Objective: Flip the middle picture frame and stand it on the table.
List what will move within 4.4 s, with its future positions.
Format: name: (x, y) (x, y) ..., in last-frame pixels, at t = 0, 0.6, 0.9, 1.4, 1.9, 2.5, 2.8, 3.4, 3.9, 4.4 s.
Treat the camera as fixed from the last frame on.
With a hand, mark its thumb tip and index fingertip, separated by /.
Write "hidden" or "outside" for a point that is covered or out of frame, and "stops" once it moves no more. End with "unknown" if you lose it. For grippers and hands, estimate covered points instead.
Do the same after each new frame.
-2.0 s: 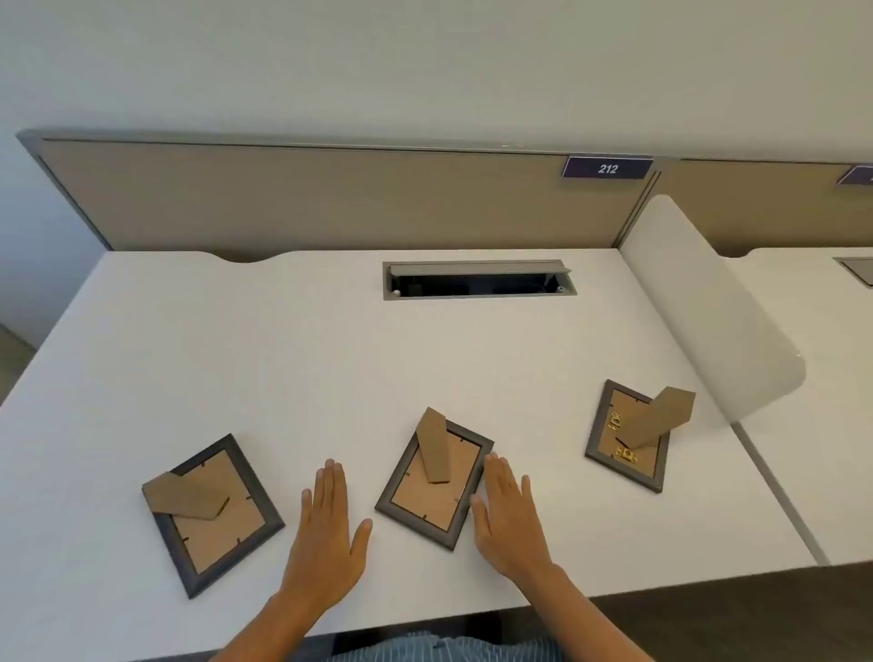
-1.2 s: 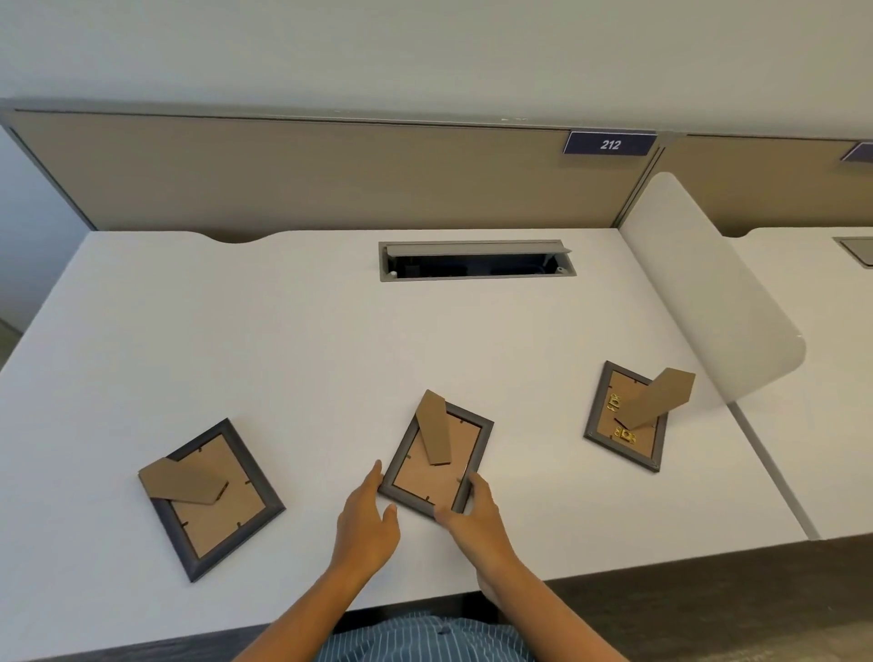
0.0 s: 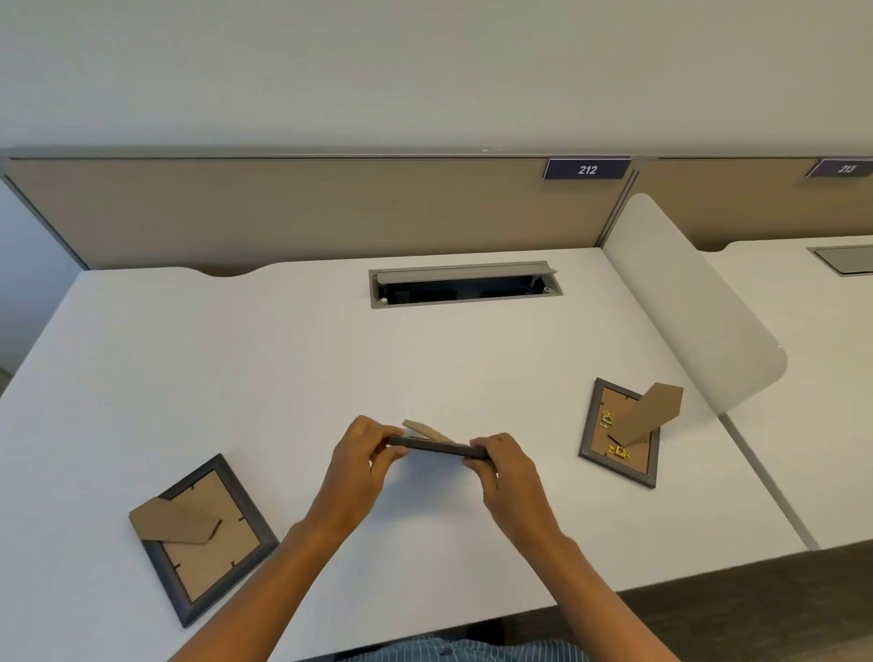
black frame with birthday picture: (436, 445) (459, 494) (457, 493) (447, 473) (453, 465) (457, 446) (465, 429) (465, 415) stops
left hand: (399, 447)/(404, 437) (405, 401)/(412, 421) (405, 402)/(414, 418) (408, 405)/(423, 405) (412, 415)/(426, 412) (427, 396)/(436, 392) (438, 374)/(446, 371) (443, 356)/(451, 354) (439, 357)/(448, 354) (436, 363)/(441, 358)
right hand: (472, 459)/(468, 450) (499, 403)/(491, 426) (500, 401)/(494, 426) (514, 416)/(468, 426) (521, 429)/(471, 435) (516, 413)/(474, 418) (519, 384)/(481, 396) (514, 369)/(483, 383) stops

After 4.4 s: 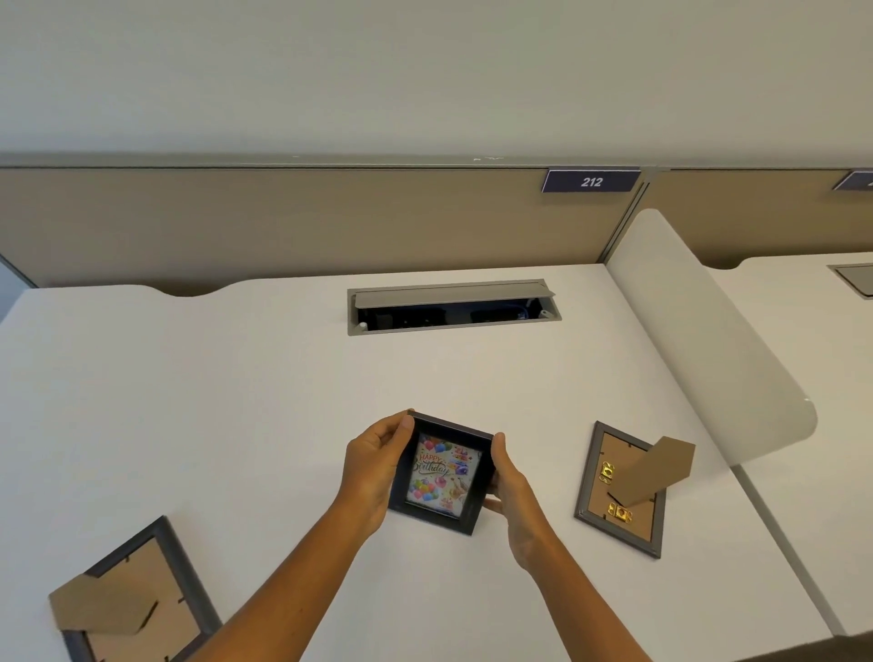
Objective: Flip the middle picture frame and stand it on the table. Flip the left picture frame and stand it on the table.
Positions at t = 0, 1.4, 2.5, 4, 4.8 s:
brown frame with donut picture: (136, 607) (136, 607) (134, 622) outside (188, 597)
left hand: (408, 422)/(415, 415) (150, 622)/(67, 600) outside outside/(46, 608) (58, 545)/(104, 535)
right hand: (496, 432)/(463, 447) (281, 558)/(304, 485) outside/(199, 600) (147, 536)/(180, 567) (250, 501)/(192, 533)

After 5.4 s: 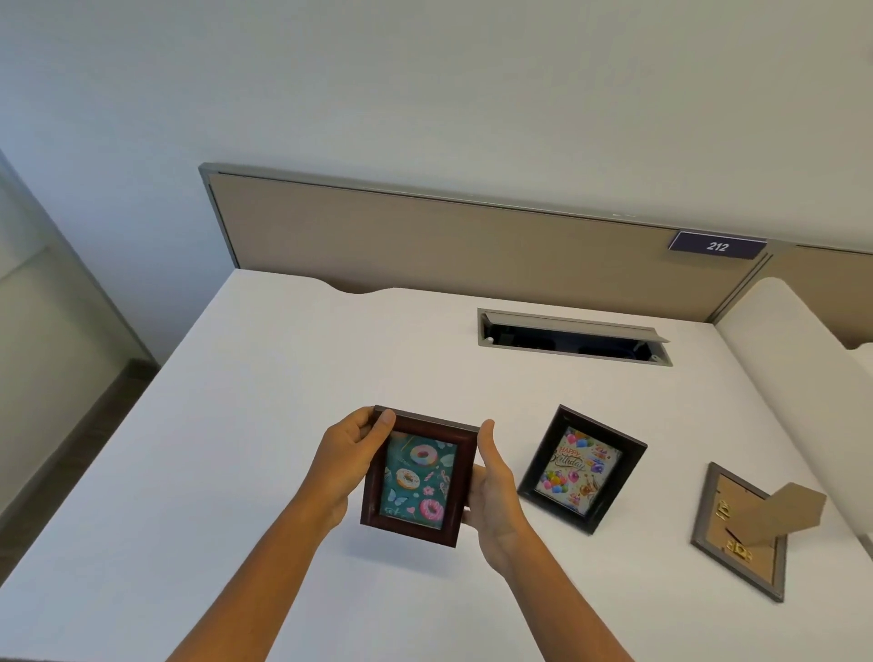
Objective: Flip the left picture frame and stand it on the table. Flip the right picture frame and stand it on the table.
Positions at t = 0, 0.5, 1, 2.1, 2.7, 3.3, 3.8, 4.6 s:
brown frame with donut picture: (419, 476) (406, 463) (406, 454) (406, 448) (392, 449) stops
left hand: (387, 411)/(396, 416) (387, 399)/(395, 402) (391, 394)/(398, 397) (377, 394)/(369, 382) (488, 392)/(452, 347) (705, 432)/(677, 376) (727, 525)/(697, 481) (724, 569)/(716, 510)
right hand: (486, 422)/(431, 454) (460, 421)/(421, 449) (451, 420)/(419, 441) (465, 426)/(441, 435) (527, 419)/(542, 379) (690, 432)/(705, 398) (750, 521)/(773, 493) (747, 553)/(768, 543)

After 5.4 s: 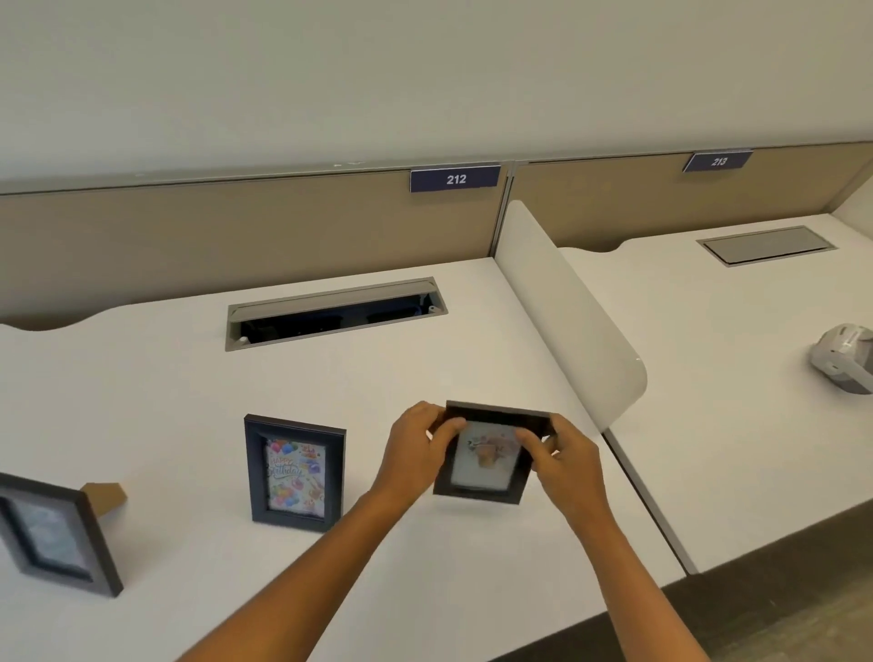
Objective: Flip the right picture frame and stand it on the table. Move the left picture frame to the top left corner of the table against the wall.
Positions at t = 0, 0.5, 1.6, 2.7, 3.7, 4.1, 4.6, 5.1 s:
black frame with flower vase picture: (488, 453) (476, 462) (491, 455) (505, 449) stops
left hand: (457, 419)/(453, 428) (434, 380)/(444, 406) (457, 404)/(470, 400) (483, 400)/(496, 402) (492, 385)/(467, 359) (379, 355)/(357, 307) (33, 403)/(24, 362) outside
right hand: (520, 430)/(523, 427) (525, 389)/(514, 400) (567, 406)/(505, 418) (558, 413)/(521, 429) (567, 411)/(567, 416) (517, 375)/(543, 352) (271, 389)/(304, 344) (82, 478)/(121, 444)

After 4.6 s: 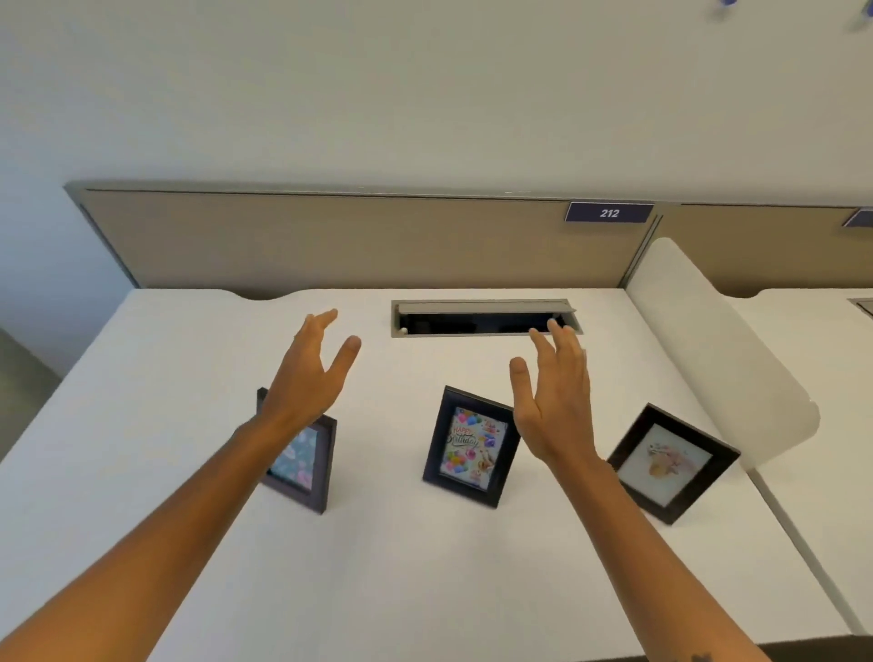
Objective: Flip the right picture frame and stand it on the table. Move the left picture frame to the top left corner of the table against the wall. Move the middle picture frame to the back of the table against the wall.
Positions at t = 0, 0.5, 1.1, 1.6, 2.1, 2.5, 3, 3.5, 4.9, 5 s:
brown frame with donut picture: (296, 455) (296, 455) (294, 448) (279, 426) (211, 352) (156, 313) (131, 301) stops
left hand: (352, 341)/(334, 313) (240, 394)/(234, 385) (253, 414)/(267, 436) (233, 399)/(245, 416) (157, 339)/(176, 350) (99, 299)/(117, 310) (83, 292)/(96, 302) (82, 301)/(87, 309) (406, 395)/(397, 382) (423, 400)/(415, 390)
right hand: (517, 360)/(530, 331) (355, 405)/(364, 389) (330, 411)/(308, 435) (324, 381)/(295, 403) (237, 295)/(218, 326) (171, 261)/(166, 295) (145, 253)/(137, 281) (153, 258)/(153, 284) (473, 357)/(479, 354) (497, 366)/(500, 373)

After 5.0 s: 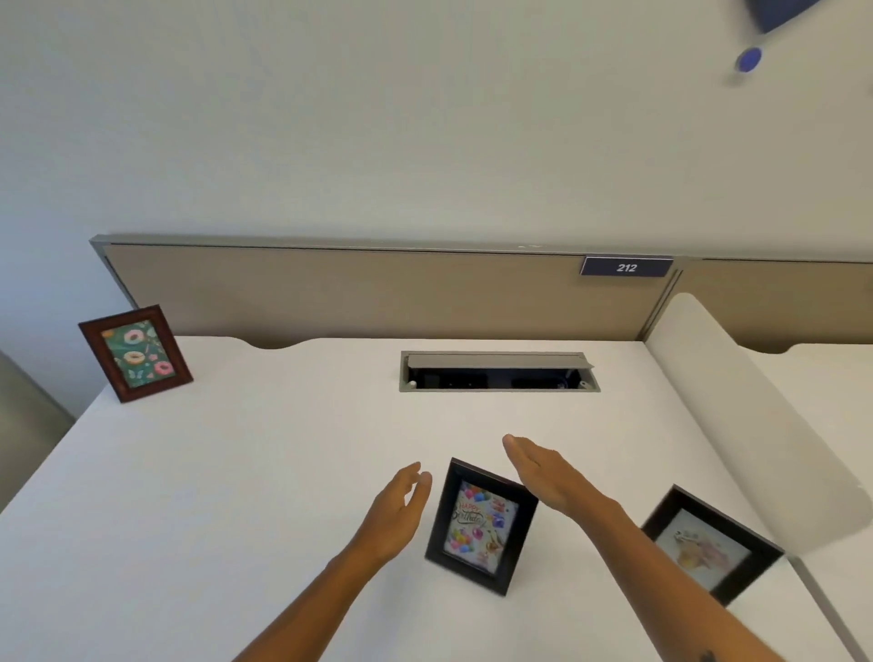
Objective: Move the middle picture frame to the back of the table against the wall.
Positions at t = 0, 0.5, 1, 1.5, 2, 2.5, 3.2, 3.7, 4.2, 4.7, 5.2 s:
black frame with birthday picture: (482, 527) (481, 527) (481, 527) (444, 518) (377, 452) (356, 375) (368, 347) stops
left hand: (427, 476)/(419, 461) (443, 479)/(454, 488) (443, 487)/(456, 500) (402, 485)/(416, 490) (334, 425)/(347, 430) (320, 353)/(326, 360) (336, 329)/(338, 335) (341, 329)/(340, 335) (341, 370)/(319, 352) (419, 416)/(395, 383) (577, 464)/(553, 426)
right hand: (506, 439)/(510, 442) (551, 478)/(513, 507) (542, 491)/(500, 506) (498, 470)/(462, 487) (418, 399)/(390, 418) (389, 332)/(370, 352) (396, 308)/(382, 327) (398, 310)/(388, 330) (408, 346)/(418, 339) (476, 399)/(491, 374) (655, 453)/(666, 438)

